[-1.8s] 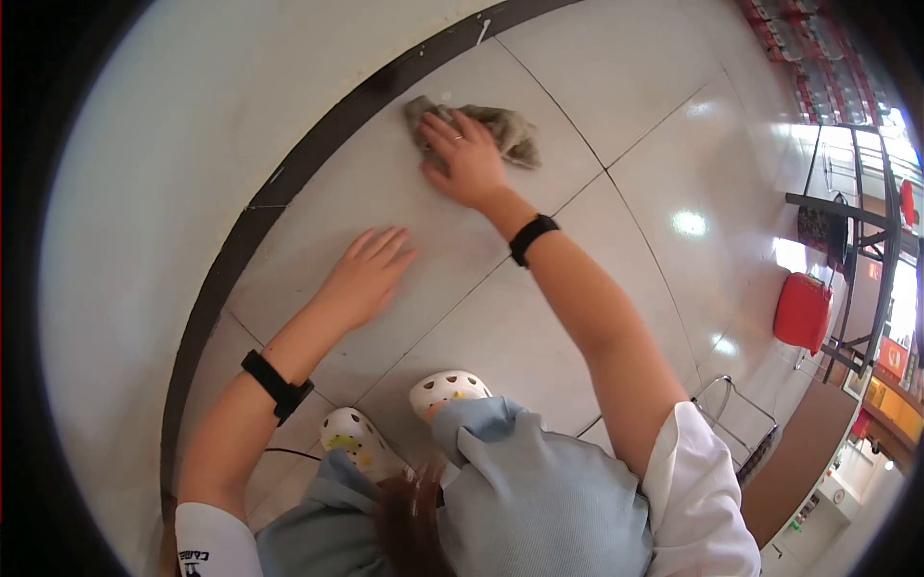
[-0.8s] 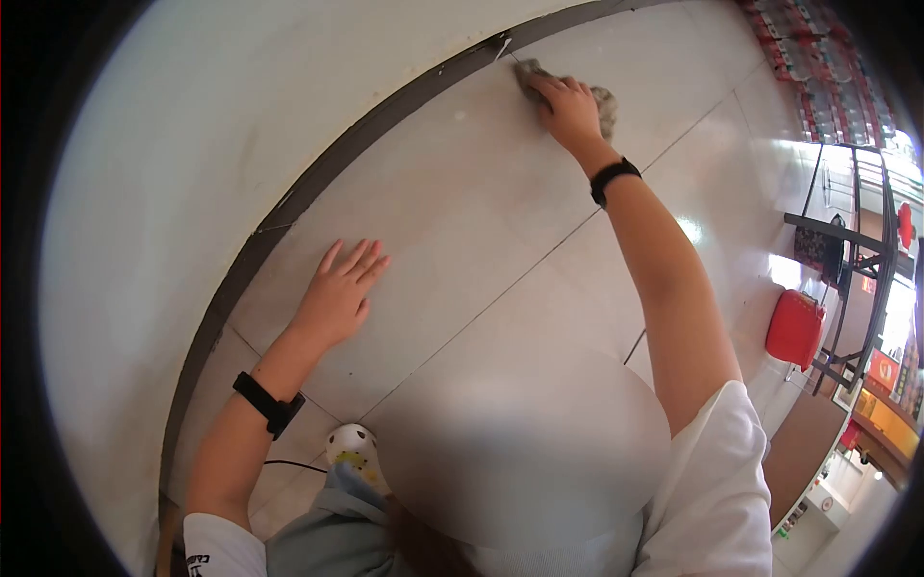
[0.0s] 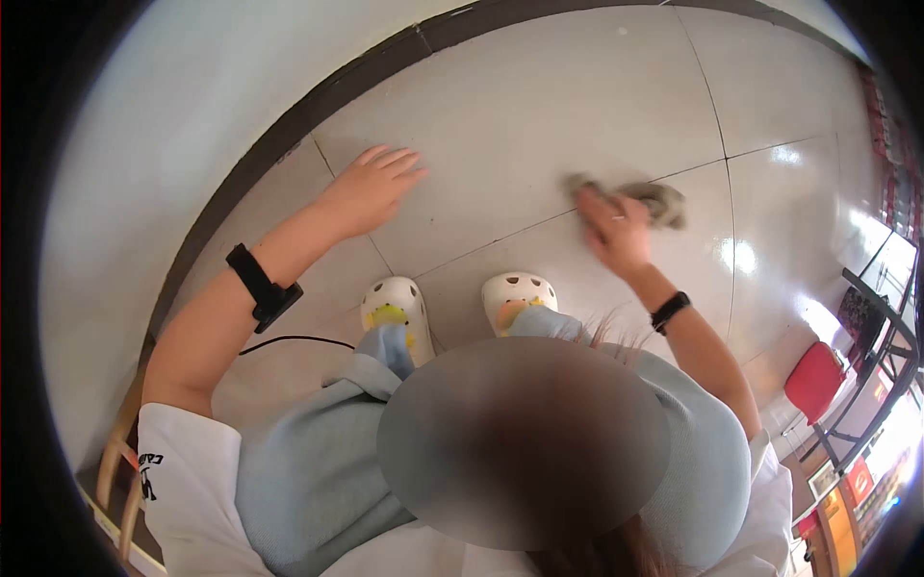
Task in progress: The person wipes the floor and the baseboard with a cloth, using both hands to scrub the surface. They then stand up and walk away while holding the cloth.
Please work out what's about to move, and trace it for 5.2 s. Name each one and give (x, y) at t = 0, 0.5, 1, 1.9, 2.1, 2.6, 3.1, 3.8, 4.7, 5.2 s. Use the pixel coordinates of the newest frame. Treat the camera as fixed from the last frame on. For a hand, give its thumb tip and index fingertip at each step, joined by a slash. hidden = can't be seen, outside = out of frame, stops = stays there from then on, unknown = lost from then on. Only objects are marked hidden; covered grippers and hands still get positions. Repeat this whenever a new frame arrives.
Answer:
gray-beige cleaning cloth: (631, 202) (578, 209) (564, 210) (559, 198) (561, 213) (596, 220) (551, 215) (512, 219) (519, 205) (637, 198)
left hand: (395, 195)/(422, 170) (362, 238)/(375, 200) (409, 229)/(425, 192) (467, 210)/(490, 196) (468, 242)/(491, 234) (520, 232)/(537, 222) (469, 243)/(483, 230) (432, 268)/(441, 257) (426, 251)/(440, 244) (420, 217)/(449, 192)
right hand: (593, 229)/(583, 198) (550, 265)/(533, 256) (519, 256)/(517, 253) (503, 208)/(505, 201) (508, 241)/(507, 236) (548, 245)/(550, 230) (499, 244)/(495, 235) (458, 261)/(455, 256) (464, 242)/(459, 236) (594, 219)/(596, 201)

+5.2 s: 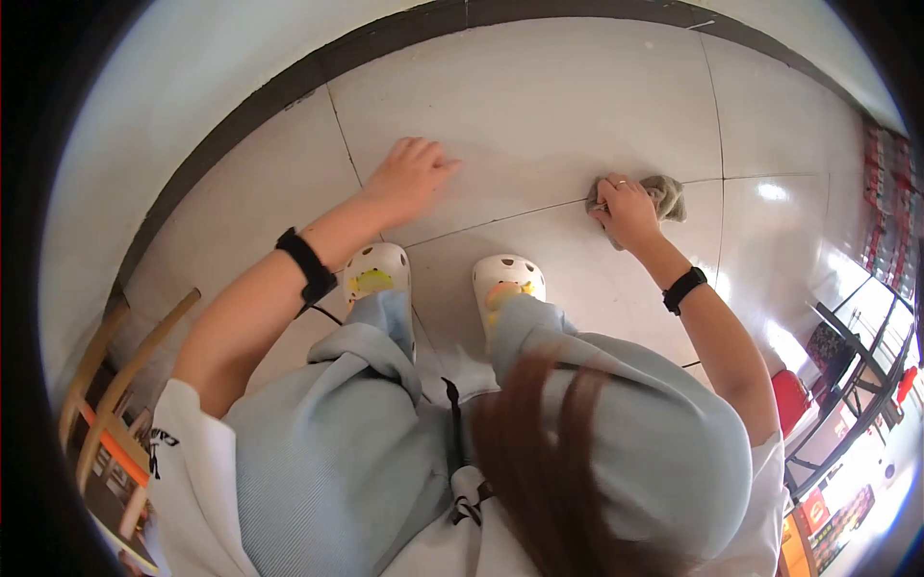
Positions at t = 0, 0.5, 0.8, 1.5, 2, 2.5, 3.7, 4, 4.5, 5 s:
gray-beige cleaning cloth: (642, 201) (465, 194) (489, 181) (474, 210) (448, 224) (547, 174) (434, 212) (497, 182) (439, 197) (520, 186)
left hand: (427, 183)/(461, 163) (304, 225)/(326, 196) (277, 238)/(291, 206) (331, 206)/(340, 192) (343, 210)/(351, 195) (349, 210)/(354, 196) (346, 223)/(349, 206) stops
right hand: (597, 215)/(601, 197) (417, 243)/(403, 235) (461, 228)/(440, 224) (434, 235)/(423, 227) (391, 252)/(384, 246) (530, 181)/(526, 166) (387, 246)/(372, 236) (473, 224)/(444, 209) (400, 243)/(374, 235) (485, 223)/(462, 210)

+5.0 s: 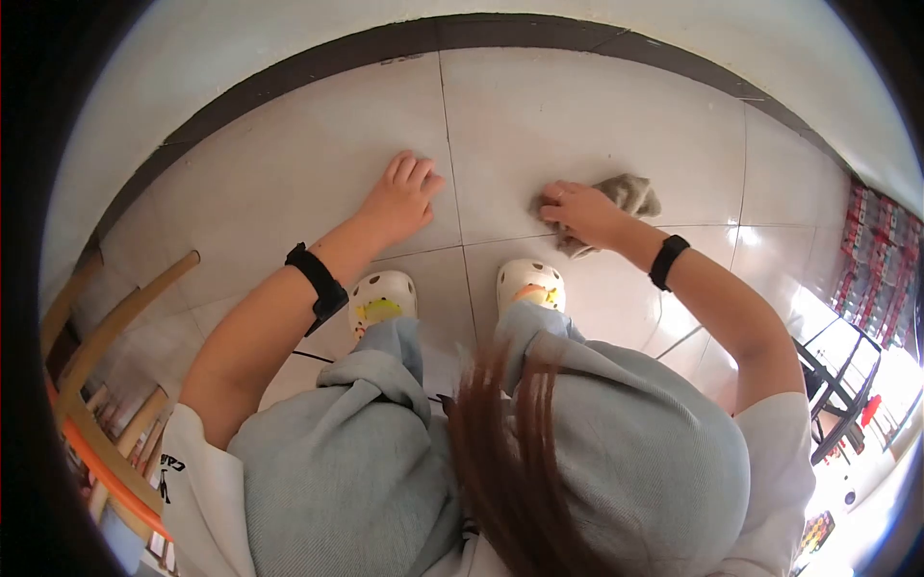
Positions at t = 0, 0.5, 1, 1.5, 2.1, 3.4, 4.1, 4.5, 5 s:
gray-beige cleaning cloth: (608, 205) (545, 164) (594, 107) (612, 102) (555, 110) (435, 77) (383, 85) (513, 67) (437, 79)
left hand: (424, 202)/(436, 182) (438, 194)/(462, 161) (463, 149)/(494, 104) (483, 135)/(513, 87) (543, 142)/(564, 96) (432, 125)/(440, 84) (376, 130)/(368, 85) (504, 106)/(509, 65) (442, 117)/(435, 72)
right hand: (565, 232)/(550, 217) (495, 196)/(479, 150) (533, 85)/(541, 58) (567, 79)/(565, 61) (582, 73)/(563, 64) (463, 103)/(453, 72) (425, 89)/(409, 70) (542, 85)/(531, 57) (459, 91)/(448, 62)

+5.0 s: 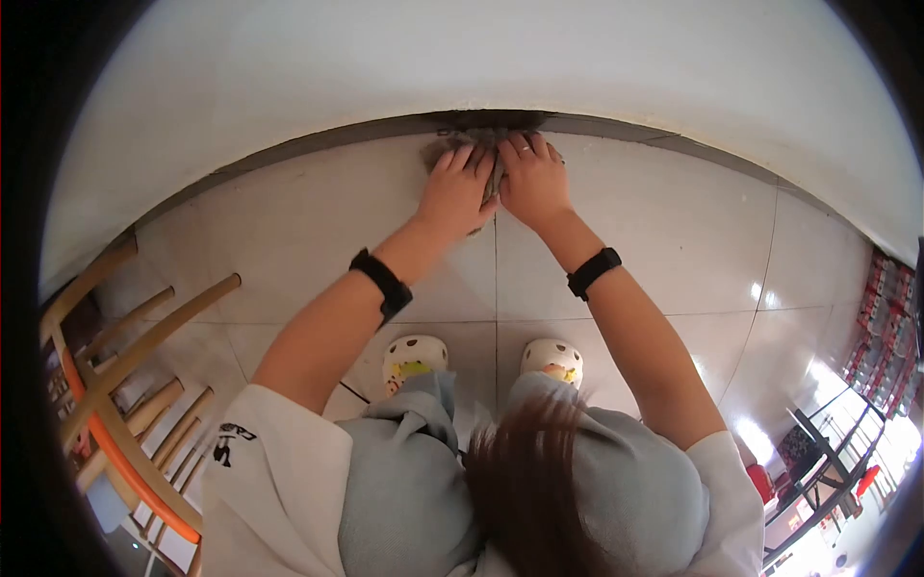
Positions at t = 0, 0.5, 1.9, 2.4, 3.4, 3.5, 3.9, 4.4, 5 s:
gray-beige cleaning cloth: (491, 162) (554, 159) (534, 160) (582, 169) (583, 166) (553, 166) (433, 182) (374, 210) (310, 188)
left hand: (492, 200)/(489, 154) (545, 201)/(553, 155) (533, 212)/(536, 164) (573, 206)/(581, 159) (568, 211)/(578, 161) (538, 209)/(541, 158) (430, 220)/(432, 171) (400, 242)/(393, 215) (340, 186)/(321, 176)
right hand: (510, 177)/(503, 145) (573, 182)/(575, 146) (552, 191)/(551, 157) (604, 178)/(610, 158) (605, 180)/(616, 152) (572, 180)/(581, 150) (508, 219)/(481, 176) (450, 226)/(422, 202) (413, 240)/(402, 222)

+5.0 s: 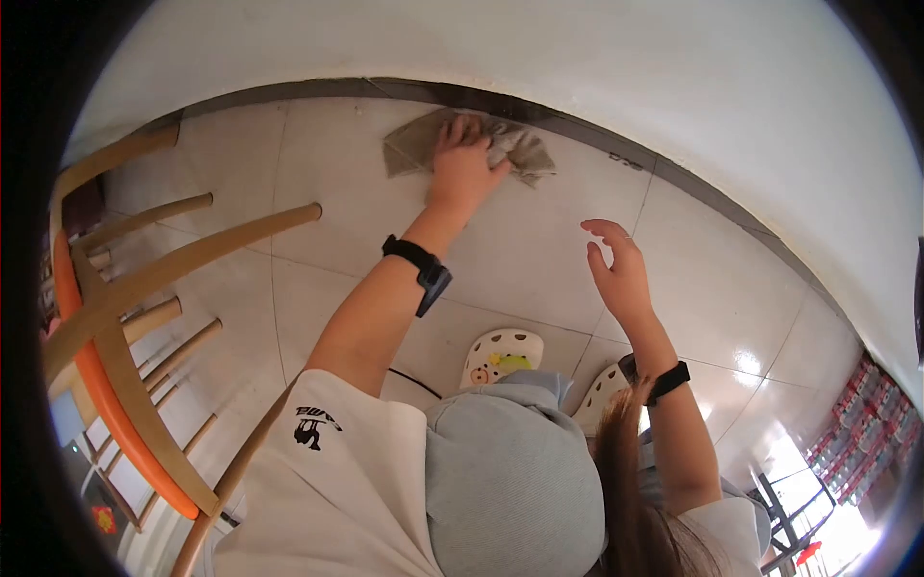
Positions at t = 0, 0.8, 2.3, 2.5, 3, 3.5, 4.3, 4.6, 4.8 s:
gray-beige cleaning cloth: (468, 147) (483, 153) (504, 175) (521, 189) (529, 166) (441, 143) (430, 141) (332, 128) (369, 132)
left hand: (505, 161)/(482, 140) (523, 168)/(499, 145) (541, 209)/(538, 165) (552, 224)/(552, 179) (575, 189)/(563, 145) (474, 155)/(456, 113) (459, 155)/(446, 110) (359, 119)/(331, 97) (402, 124)/(369, 101)
right hand: (593, 246)/(587, 226) (600, 259)/(594, 245) (627, 286)/(620, 272) (627, 278)/(620, 264) (627, 293)/(623, 279) (632, 294)/(629, 280) (673, 275)/(670, 260) (655, 295)/(652, 280) (638, 296)/(634, 283)

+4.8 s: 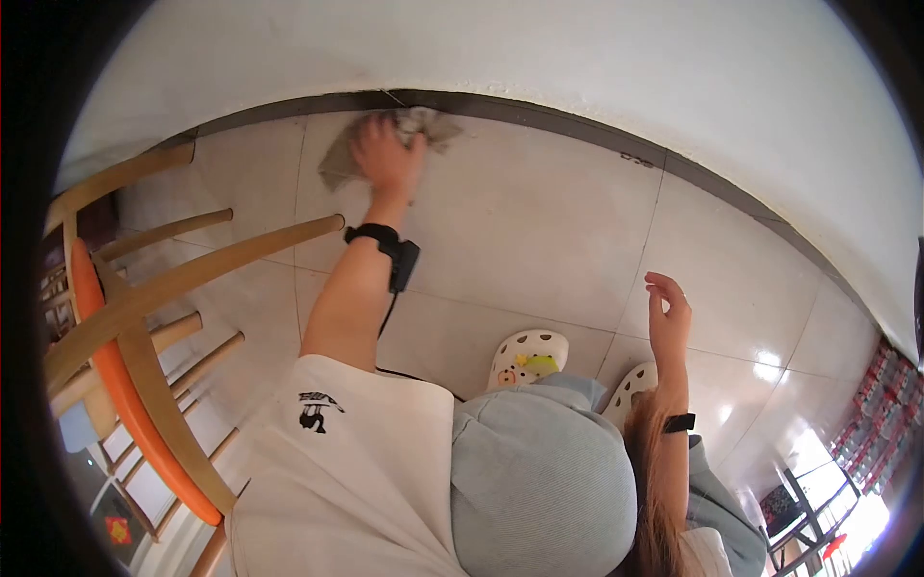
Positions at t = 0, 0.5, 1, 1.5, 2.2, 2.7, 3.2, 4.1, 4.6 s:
gray-beige cleaning cloth: (387, 144) (462, 152) (438, 154) (430, 157) (539, 240) (540, 238) (587, 213) (586, 302) (794, 522)
left hand: (418, 136)/(385, 115) (494, 169)/(480, 126) (468, 167)/(446, 135) (452, 184)/(439, 143) (565, 288)/(577, 238) (551, 292)/(576, 241) (595, 221)/(618, 214) (566, 314)/(593, 278) outside/(829, 480)
right hand: (655, 289)/(650, 277) (655, 271)/(650, 257) (638, 289)/(634, 277) (662, 287)/(657, 273) (645, 276)/(640, 262) (677, 292)/(674, 276) (744, 283)/(743, 271) (759, 380)/(759, 378) (744, 555)/(744, 546)

